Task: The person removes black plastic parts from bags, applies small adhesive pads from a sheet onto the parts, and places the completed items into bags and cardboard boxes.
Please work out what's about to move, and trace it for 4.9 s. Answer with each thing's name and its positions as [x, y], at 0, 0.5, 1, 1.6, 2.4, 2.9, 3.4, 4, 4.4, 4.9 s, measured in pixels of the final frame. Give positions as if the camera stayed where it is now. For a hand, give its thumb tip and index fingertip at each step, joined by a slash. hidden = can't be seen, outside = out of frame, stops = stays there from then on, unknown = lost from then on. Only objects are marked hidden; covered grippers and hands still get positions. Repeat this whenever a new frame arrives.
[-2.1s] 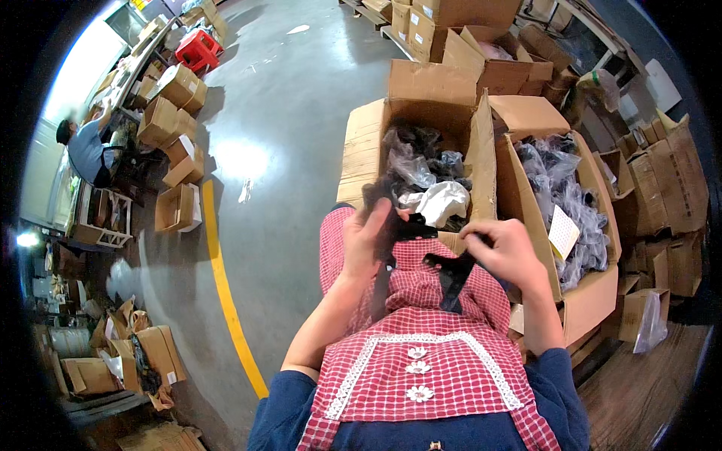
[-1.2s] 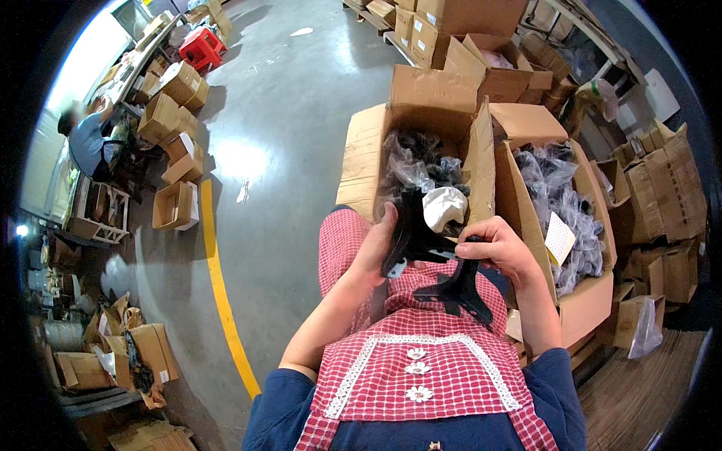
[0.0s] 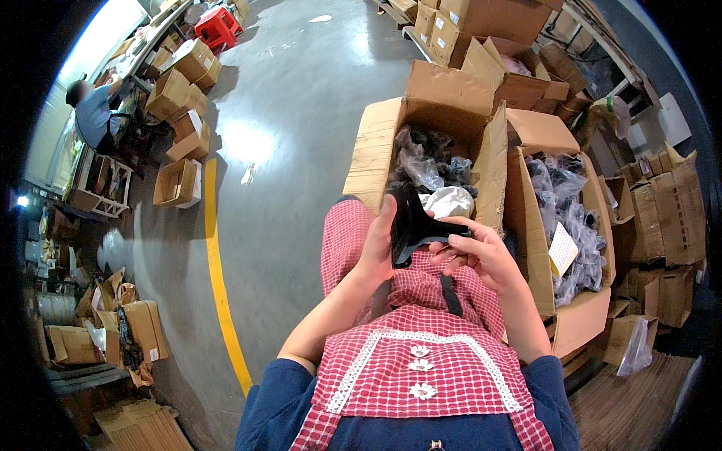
bunch of black plastic parts: [415, 227] [423, 234] [411, 240] [430, 273] [457, 242] [448, 244] [447, 259] [481, 266] [482, 271] [493, 261]
clear plastic bag: hidden hidden hidden hidden [421, 169] [421, 169] [421, 169] [427, 160] [462, 152] [441, 201]
left hand: [383, 195]/[423, 206] [399, 201]/[436, 214] [398, 203]/[431, 224] [428, 258]/[448, 254] [443, 246]/[457, 246] [438, 250]/[449, 238] [444, 269]/[450, 246] [418, 193]/[420, 186] [424, 155]/[433, 155] [425, 191]/[433, 193]
right hand: [453, 234]/[442, 219] [472, 253]/[458, 240] [456, 264]/[436, 245] [444, 246]/[439, 210] [479, 236]/[466, 230] [482, 246]/[470, 236] [461, 271]/[454, 253] [492, 279]/[485, 276] [494, 280]/[488, 276] [506, 267]/[502, 261]

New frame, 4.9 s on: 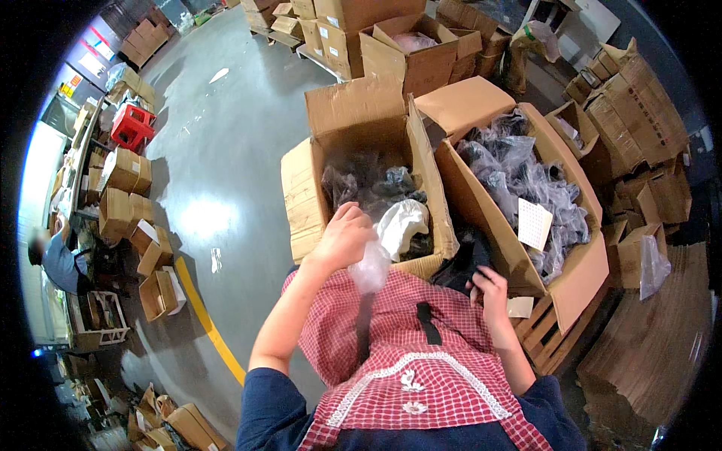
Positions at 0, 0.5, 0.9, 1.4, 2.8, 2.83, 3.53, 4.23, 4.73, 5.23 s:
bunch of black plastic parts: [461, 272] [420, 280] [416, 319] [412, 320] [416, 337] [417, 340] [400, 353] [414, 360] [439, 339] [555, 150]
clear plastic bag: [370, 263] [402, 350] [394, 369] [391, 382] [404, 382] [408, 385] [395, 396] [422, 402] [467, 368] [562, 149]
left hand: [361, 239]/[370, 238] [366, 303]/[374, 297] [354, 319]/[358, 315] [367, 334]/[377, 331] [408, 305]/[419, 301] [408, 306]/[418, 300] [343, 296]/[408, 291] [414, 345]/[418, 333] [431, 349]/[446, 332] [314, 308]/[312, 301]
right hand: [477, 275]/[472, 266] [449, 285]/[444, 268] [446, 300]/[441, 288] [442, 299]/[431, 286] [439, 325]/[408, 313] [440, 325]/[408, 315] [434, 365]/[387, 316] [443, 379]/[410, 330] [434, 321]/[423, 301] [566, 152]/[566, 142]

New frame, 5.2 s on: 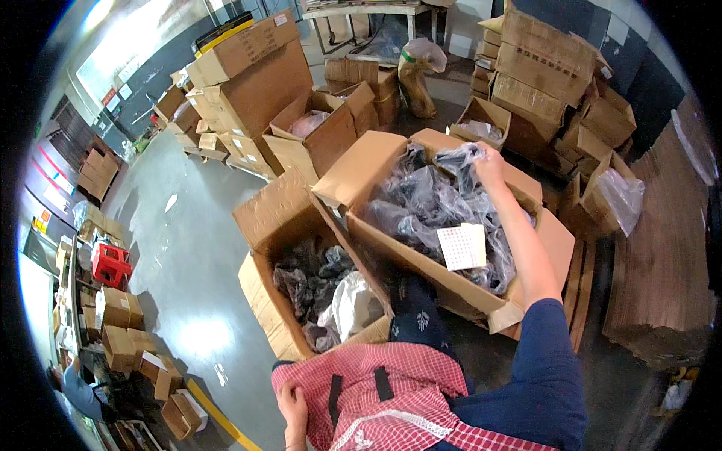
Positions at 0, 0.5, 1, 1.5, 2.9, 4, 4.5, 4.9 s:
bunch of black plastic parts: [463, 163] [455, 182] hidden hidden hidden hidden hidden hidden
clear plastic bag: [461, 162] [454, 181] hidden hidden hidden hidden hidden hidden
stack of curved black plastic parts: hidden hidden hidden hidden [303, 349] [342, 349] stops
clear plastic bag: hidden hidden hidden hidden [310, 378] [336, 358] [312, 379] [328, 369]
left hand: [301, 390]/[298, 385] [298, 392]/[295, 390] [303, 384]/[295, 379] [295, 357]/[290, 354] [317, 363]/[319, 344] [314, 374]/[317, 368] [277, 379]/[279, 381] [300, 390]/[288, 382]
right hand: [474, 159]/[471, 149] [466, 179]/[466, 175] [446, 177]/[446, 158] [322, 266]/[318, 255] [321, 353]/[293, 335] [365, 338]/[358, 330] [356, 347]/[354, 337] [358, 341]/[354, 332]

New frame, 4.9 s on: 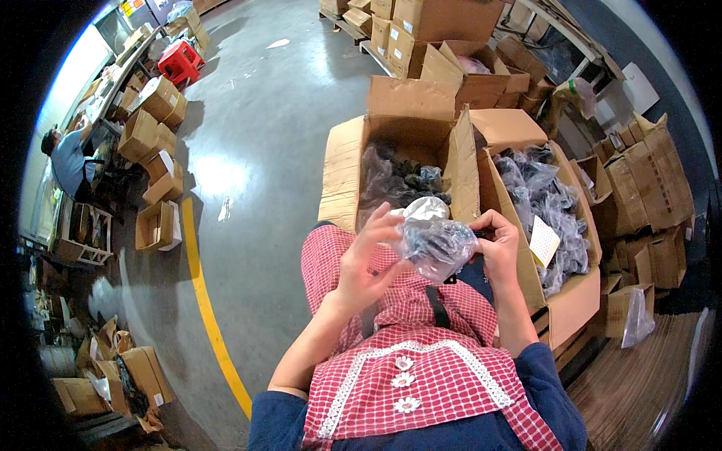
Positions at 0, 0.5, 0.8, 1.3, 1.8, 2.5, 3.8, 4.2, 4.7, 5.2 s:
stack of curved black plastic parts: [447, 246] [464, 238] [449, 250] [430, 278] [443, 281] [447, 292] [424, 245] [423, 199] [347, 180] [329, 178]
clear plastic bag: [434, 247] [389, 297] [408, 287] hidden hidden hidden [416, 301] [433, 284] hidden hidden
yellow-backed sheet of adhesive pads: [544, 241] [544, 241] [544, 241] [544, 241] [544, 241] [544, 241] [536, 242] [501, 228] [400, 259] [407, 222]
left hand: [398, 250]/[394, 234] [365, 238]/[369, 243] [422, 289]/[426, 237] [422, 302]/[413, 277] [435, 298]/[418, 296] [436, 301]/[430, 307] [416, 266]/[414, 278] [423, 228]/[424, 238] [364, 209]/[353, 196] [347, 203]/[335, 192]
right hand: [467, 242]/[472, 231] [469, 245]/[467, 241] [439, 259]/[424, 257] [459, 242]/[440, 245] [442, 270]/[436, 258] [441, 276]/[440, 266] [539, 240]/[558, 245] [509, 248]/[519, 228] [412, 272]/[406, 242] [390, 269]/[377, 235]

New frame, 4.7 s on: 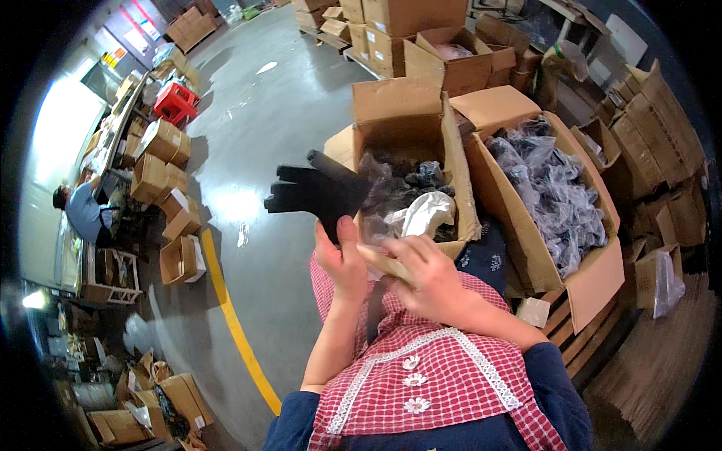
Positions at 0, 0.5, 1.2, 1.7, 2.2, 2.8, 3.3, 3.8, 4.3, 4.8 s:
stack of curved black plastic parts: [325, 194] [306, 196] [294, 208] [332, 254] [382, 251] [371, 258] [373, 243] [329, 221] [344, 216] [356, 211]
clear plastic bag: hidden hidden hidden [369, 309] [392, 316] [388, 314] [354, 308] [318, 299] [316, 284] [318, 297]
yellow-backed sheet of adhesive pads: [384, 262] [376, 227] [348, 240] [436, 323] [446, 305] [437, 316] [417, 299] [380, 300] [384, 298] [380, 305]
left hand: [344, 219]/[334, 208] [324, 217]/[316, 207] [321, 227]/[310, 217] [343, 277]/[345, 276] [381, 281]/[384, 272] [370, 286]/[374, 274] [387, 277]/[382, 269] [360, 250]/[335, 237] [371, 248]/[346, 236] [370, 245]/[360, 240]
right hand: [401, 273]/[386, 245] [377, 273]/[353, 243] [359, 272]/[356, 202] [425, 314]/[426, 307] [450, 338]/[452, 349] [446, 330]/[448, 320] [434, 312]/[431, 291] [378, 278]/[378, 266] [387, 273]/[387, 260] [404, 233]/[402, 223]

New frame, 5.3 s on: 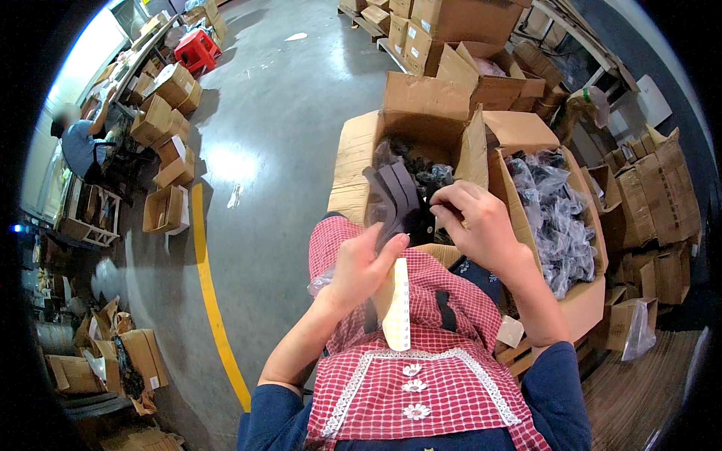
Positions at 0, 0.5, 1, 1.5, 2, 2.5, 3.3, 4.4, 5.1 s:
stack of curved black plastic parts: [402, 203] [406, 210] [410, 216] [361, 173] [361, 175] [431, 251] [428, 266] [429, 273] [437, 273]
clear plastic bag: [322, 283] [323, 278] [326, 283] [313, 268] [311, 272] [326, 300] [328, 301] [331, 301] [336, 299]
yellow-backed sheet of adhesive pads: [395, 304] [396, 305] [398, 308] [393, 275] [390, 275] [383, 336] [383, 335] [386, 340] [386, 341]
left hand: [404, 238]/[395, 236] [410, 242]/[398, 241] [413, 245]/[403, 243] [375, 211]/[362, 204] [375, 212]/[362, 201] [416, 273]/[412, 275] [415, 272]/[412, 274] [421, 280]/[417, 282] [424, 281]/[415, 290]
right hand: [440, 210]/[442, 201] [437, 218]/[427, 205] [433, 210]/[433, 190] [400, 260]/[406, 245] [402, 262]/[406, 251] [432, 209]/[437, 169] [438, 246]/[438, 237] [440, 258]/[440, 251] [451, 248]/[449, 239]

